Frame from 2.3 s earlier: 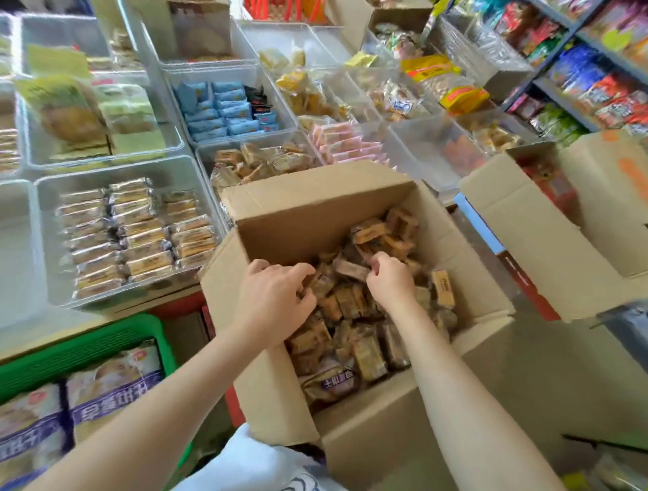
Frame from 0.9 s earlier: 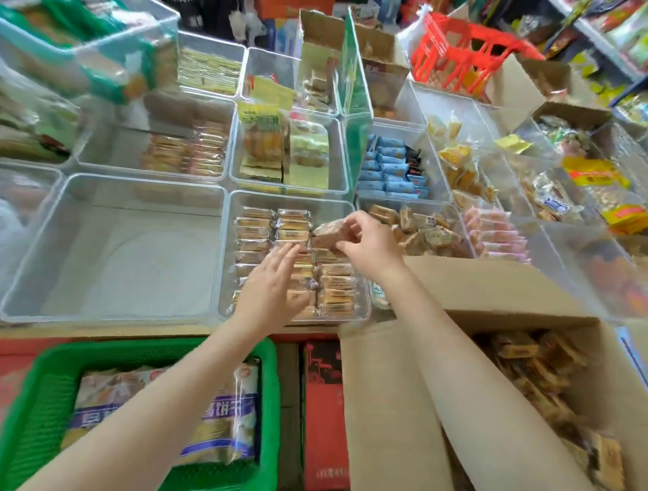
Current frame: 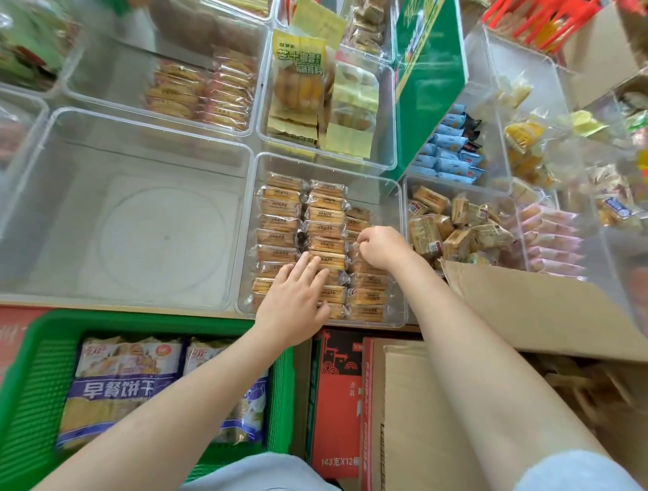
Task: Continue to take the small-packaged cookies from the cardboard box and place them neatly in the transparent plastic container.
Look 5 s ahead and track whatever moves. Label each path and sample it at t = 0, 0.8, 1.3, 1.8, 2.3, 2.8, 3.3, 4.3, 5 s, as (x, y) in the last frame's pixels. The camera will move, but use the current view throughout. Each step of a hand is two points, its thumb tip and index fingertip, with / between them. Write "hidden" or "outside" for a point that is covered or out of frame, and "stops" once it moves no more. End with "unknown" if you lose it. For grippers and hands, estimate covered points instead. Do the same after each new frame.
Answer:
small wrapped cookie pack: hidden hidden hidden hidden (584, 454) (398, 272) (359, 228) (368, 233) (368, 233)
open cardboard box of cookies: (526, 405) (544, 464) (511, 449) (514, 450) (530, 427) (530, 427) (530, 427) (525, 456) (512, 442)
left hand: (330, 296)/(326, 263) (511, 449)/(467, 369) (488, 456)/(476, 384) (490, 451)/(470, 379) (571, 434)/(557, 438) (392, 288)/(386, 255) (338, 294)/(331, 261) (505, 448)/(470, 362) (496, 448)/(470, 364)
right hand: (367, 242)/(358, 241) (574, 407)/(555, 410) outside/(488, 462) outside/(474, 464) (604, 487)/(635, 470) (411, 287)/(409, 268) (381, 229)/(370, 222) (591, 401)/(568, 393) (479, 466)/(470, 448)

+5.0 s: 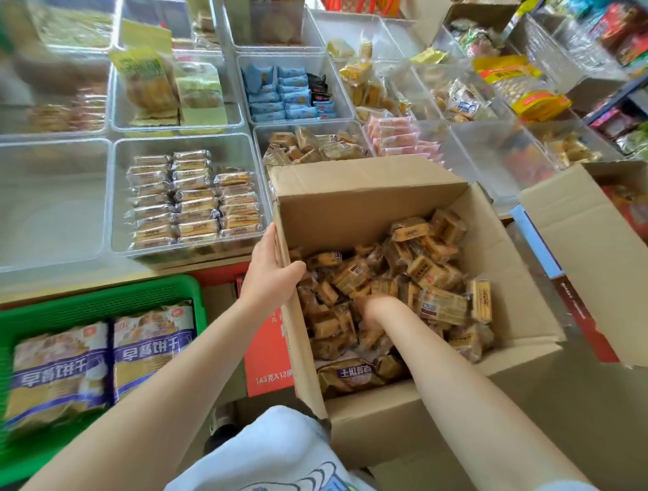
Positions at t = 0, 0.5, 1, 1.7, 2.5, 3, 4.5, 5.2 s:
small wrapped cookie pack: hidden hidden (300, 210) (203, 148) (225, 175) (233, 170) stops
small wrapped cookie pack: hidden hidden hidden hidden hidden hidden (385, 212) (231, 184)
open cardboard box of cookies: (395, 299) (395, 300) (398, 277) stops
left hand: (305, 264)/(280, 217) (304, 264)/(277, 219) (282, 206)/(282, 202) (161, 164)/(171, 162) (187, 221)/(186, 205) (183, 228)/(183, 221) (352, 265)/(349, 270) (236, 195)/(215, 158)
right hand: (368, 324)/(367, 318) (362, 335)/(368, 319) (293, 238)/(295, 178) (188, 152)/(205, 144) (221, 177)/(224, 163) (222, 150)/(217, 154) (391, 216)/(395, 209) (229, 166)/(226, 179)

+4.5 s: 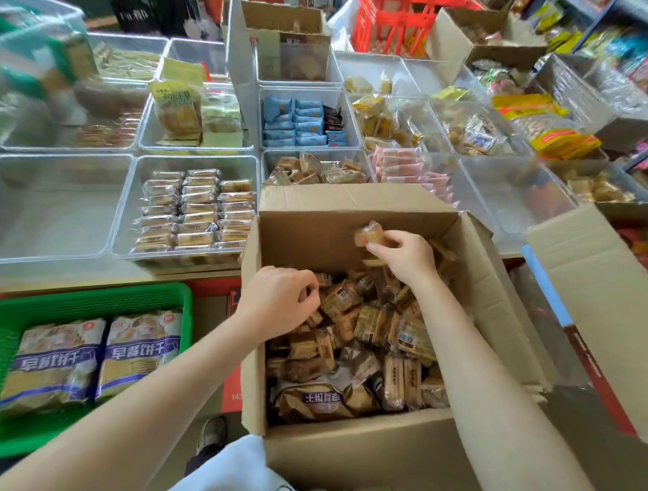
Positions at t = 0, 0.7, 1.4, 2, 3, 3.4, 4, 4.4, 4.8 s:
small wrapped cookie pack: (370, 236) (206, 194) (226, 154) (231, 187) (236, 182) stops
small wrapped cookie pack: hidden hidden hidden hidden hidden hidden (308, 236) (194, 193) (192, 166)
open cardboard box of cookies: (370, 329) (370, 329) (370, 329) (370, 329) (387, 328) (386, 328) (397, 306) stops
left hand: (319, 284)/(318, 289) (211, 206)/(201, 172) (230, 194)/(226, 174) (225, 208)/(229, 193) (270, 287)/(285, 272) (266, 286)/(285, 277) (258, 259)/(267, 265) (182, 188)/(193, 181) (190, 173)/(185, 151)
right hand: (370, 240)/(379, 234) (208, 180)/(207, 192) (228, 159)/(234, 151) (236, 188)/(232, 173) (318, 348)/(309, 321) (291, 360)/(298, 325) (305, 253)/(304, 217) (193, 181)/(217, 141) (194, 170)/(199, 169)

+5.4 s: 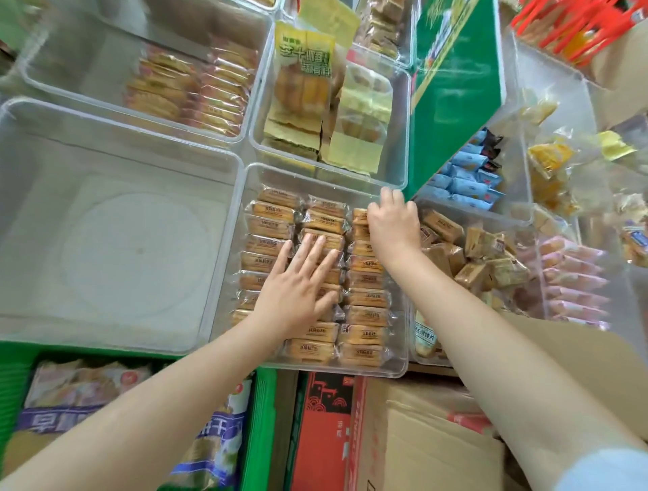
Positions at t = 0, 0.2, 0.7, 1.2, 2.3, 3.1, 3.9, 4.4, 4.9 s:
small wrapped cookie pack: hidden hidden hidden hidden outside (141, 301) (162, 321) stops
open cardboard box of cookies: (537, 425) (537, 425) (537, 425) outside outside outside outside outside outside
left hand: (339, 287)/(333, 245) (338, 287)/(332, 243) (350, 326)/(343, 286) outside/(508, 464) outside (45, 395)/(34, 331) (10, 389)/(46, 348) outside outside/(485, 475)
right hand: (382, 216)/(378, 210) (376, 228)/(374, 207) (411, 286)/(390, 275) outside outside (131, 318)/(141, 297) (124, 313)/(116, 318) outside (477, 454)/(465, 442)

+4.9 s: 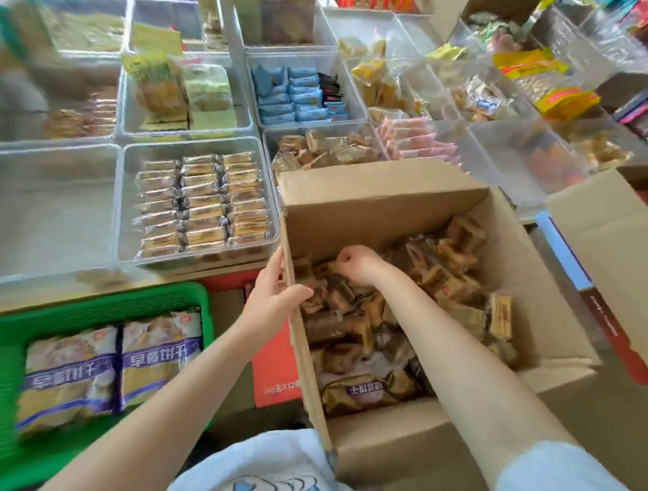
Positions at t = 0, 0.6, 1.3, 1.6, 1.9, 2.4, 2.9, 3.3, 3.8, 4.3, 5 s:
small wrapped cookie pack: hidden hidden (80, 223) outside (49, 230) (105, 264) (102, 258) (95, 259) stops
open cardboard box of cookies: (405, 309) (408, 312) (415, 271) (415, 271) (415, 271) (415, 271) (415, 271) (415, 271) (420, 307) (413, 309) (368, 248)
left hand: (311, 291)/(294, 240) (313, 289)/(293, 240) (66, 222)/(69, 216) outside (15, 229)/(36, 230) (77, 264)/(93, 269) (89, 263)/(95, 262) (95, 241)/(112, 243) (330, 277)/(292, 234) (320, 279)/(298, 235) (211, 204)/(235, 215)
right hand: (338, 264)/(338, 267) (299, 272)/(302, 268) (81, 239)/(71, 205) outside (36, 233)/(39, 222) (105, 253)/(102, 253) (85, 234)/(84, 237) (117, 202)/(112, 212) (359, 242)/(351, 250) (324, 265)/(322, 263) (259, 188)/(243, 206)

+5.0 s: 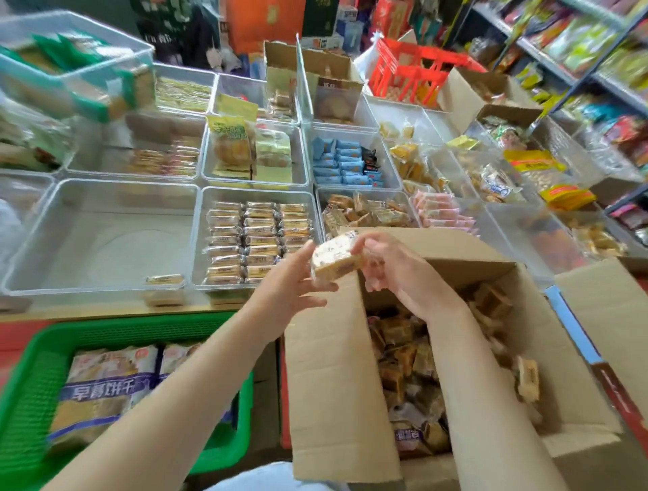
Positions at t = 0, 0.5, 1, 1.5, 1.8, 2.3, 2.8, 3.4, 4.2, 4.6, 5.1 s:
small wrapped cookie pack: (337, 255) (138, 248) (154, 248) (164, 271) stops
small wrapped cookie pack: hidden hidden hidden hidden hidden hidden hidden (396, 279) (128, 258) (165, 258) (172, 257)
open cardboard box of cookies: (440, 359) (440, 359) (440, 359) (440, 359) (440, 359) (447, 365) (445, 359) (448, 363) (404, 294) stops
left hand: (316, 249)/(325, 259) (106, 231)/(120, 241) (91, 273)/(79, 299) (93, 271)/(85, 296) (138, 274)/(138, 289) (367, 333)/(346, 299) (384, 349)/(354, 298) (382, 332)/(349, 299) (102, 240)/(120, 245) (115, 275)/(119, 293) (110, 270)/(121, 277)
right hand: (364, 242)/(348, 254) (114, 263)/(105, 229) (146, 248)/(143, 239) (165, 261)/(159, 261) (175, 246)/(160, 250) (402, 294)/(384, 295) (374, 365)/(372, 362) (415, 280)/(406, 295) (105, 252)/(119, 255) (168, 256)/(162, 250) (159, 239)/(153, 244)

